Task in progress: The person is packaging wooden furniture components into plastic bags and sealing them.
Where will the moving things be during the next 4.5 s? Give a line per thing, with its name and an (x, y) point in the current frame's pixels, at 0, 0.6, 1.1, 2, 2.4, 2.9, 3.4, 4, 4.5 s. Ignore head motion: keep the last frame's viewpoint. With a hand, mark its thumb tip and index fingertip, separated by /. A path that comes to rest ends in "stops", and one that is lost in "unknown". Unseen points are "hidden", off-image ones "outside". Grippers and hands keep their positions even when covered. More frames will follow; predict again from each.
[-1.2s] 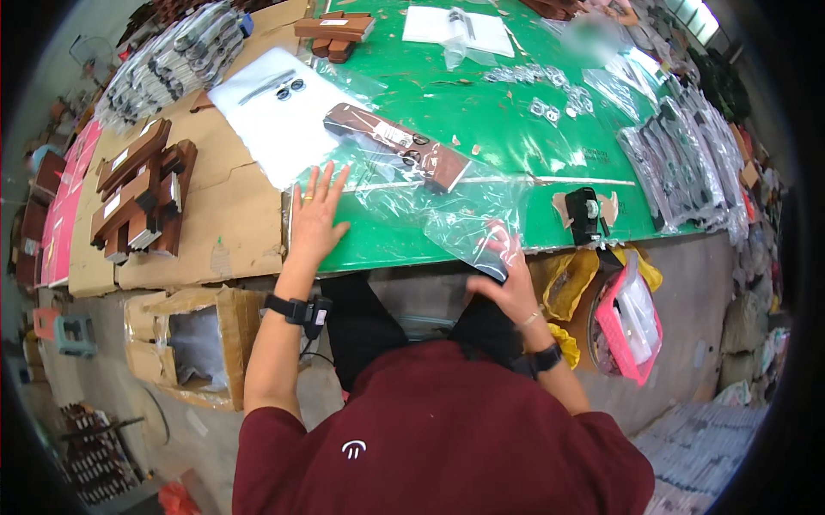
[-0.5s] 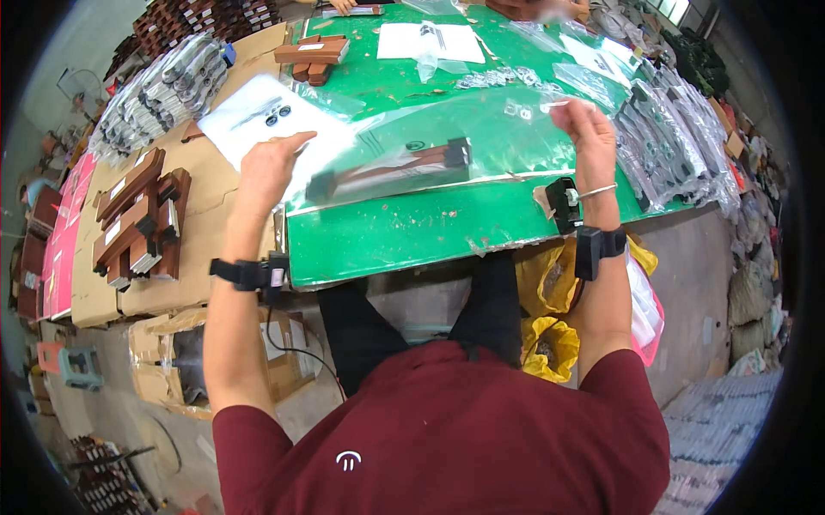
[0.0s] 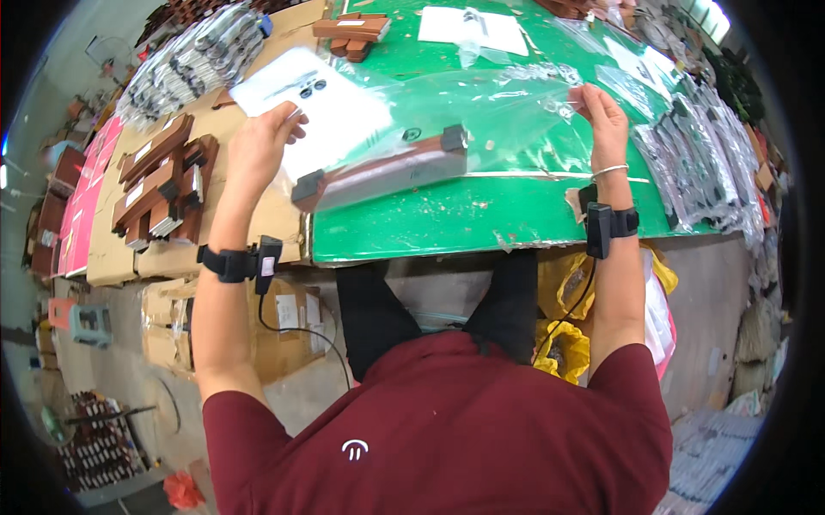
clear plastic bag with brown wooden parts: (412, 148) (424, 196) (412, 202) (423, 207) (424, 197) (423, 188) (431, 189) (436, 189) (438, 187)
small packet of metal hardware: (549, 105) (549, 105) (549, 105) (549, 105) (549, 105) (547, 105) (554, 179) (583, 183) (570, 163)
left hand: (296, 122)/(300, 127) (333, 255)/(339, 241) (410, 243)/(417, 219) (467, 190)/(475, 178) (462, 191)/(473, 179) (466, 182)/(478, 168) (502, 171)/(524, 149) (507, 179)/(516, 176) (517, 164)/(519, 161)
right hand: (586, 92)/(573, 92) (558, 160)/(559, 141) (471, 183)/(483, 153) (506, 152)/(513, 158) (527, 144)/(538, 128) (541, 122)/(549, 108) (534, 190)/(536, 187) (559, 184)/(559, 185) (561, 172)/(557, 168)

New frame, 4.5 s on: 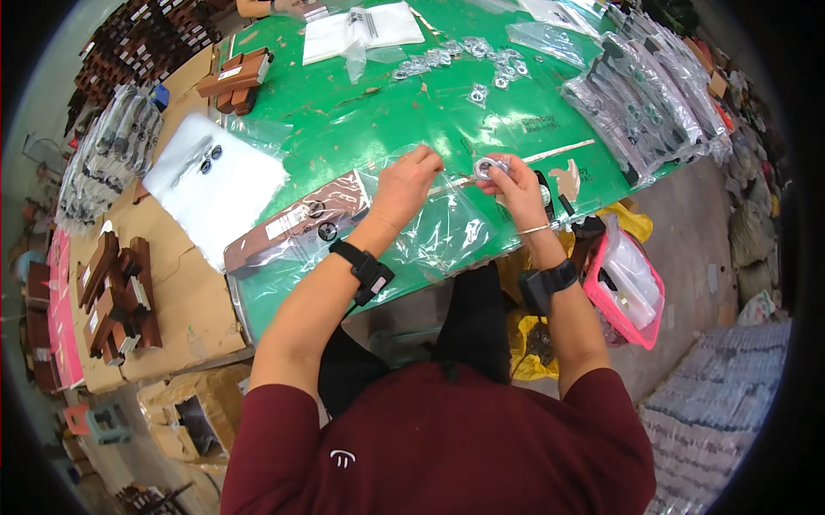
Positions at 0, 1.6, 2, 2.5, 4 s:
left hand: (434, 175)/(436, 170) (376, 254)/(386, 237) stops
right hand: (487, 169)/(482, 162) (471, 221)/(476, 199) (394, 189)/(374, 128) (388, 228)/(342, 175) (439, 141)/(447, 143)

